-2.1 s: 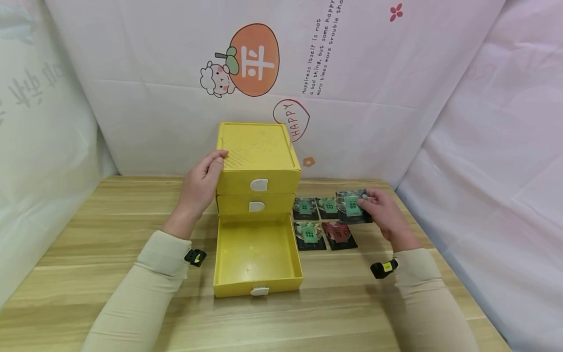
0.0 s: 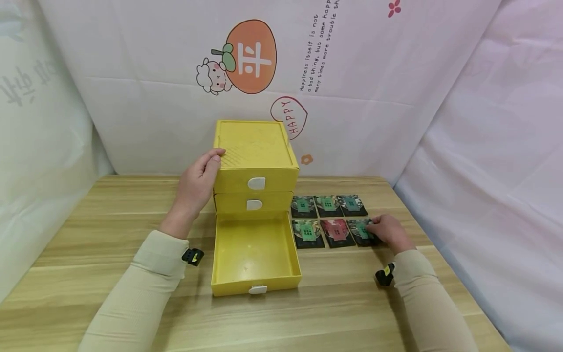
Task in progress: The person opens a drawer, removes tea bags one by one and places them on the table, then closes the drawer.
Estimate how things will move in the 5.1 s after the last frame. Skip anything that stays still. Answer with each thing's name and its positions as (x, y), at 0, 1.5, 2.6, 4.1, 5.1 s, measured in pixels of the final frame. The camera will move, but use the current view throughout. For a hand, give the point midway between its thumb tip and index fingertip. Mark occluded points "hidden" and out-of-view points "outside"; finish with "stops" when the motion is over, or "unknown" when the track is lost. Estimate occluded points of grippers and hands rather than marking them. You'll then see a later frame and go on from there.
right hand: (374, 230) (378, 226) (333, 200) (253, 276) (252, 287)

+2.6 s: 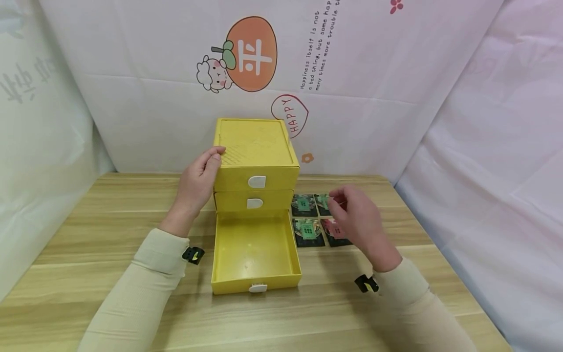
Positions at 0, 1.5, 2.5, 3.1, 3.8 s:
right hand: (334, 199) (253, 275) (252, 286) (260, 287) (266, 282)

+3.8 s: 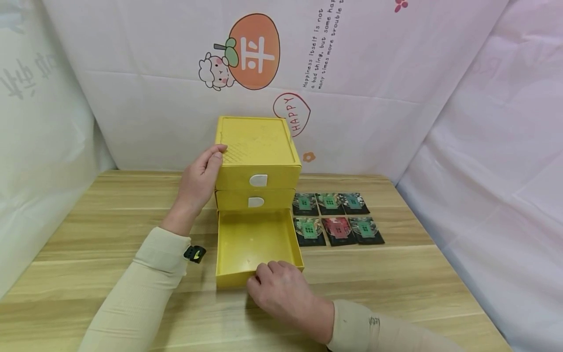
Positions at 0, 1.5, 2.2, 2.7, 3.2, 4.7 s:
yellow plastic drawer with white handle: (259, 248) (255, 236) (253, 229) (253, 223) (253, 219) (253, 217)
right hand: (267, 281) (269, 256) (264, 238) (262, 226) (262, 220) (259, 220)

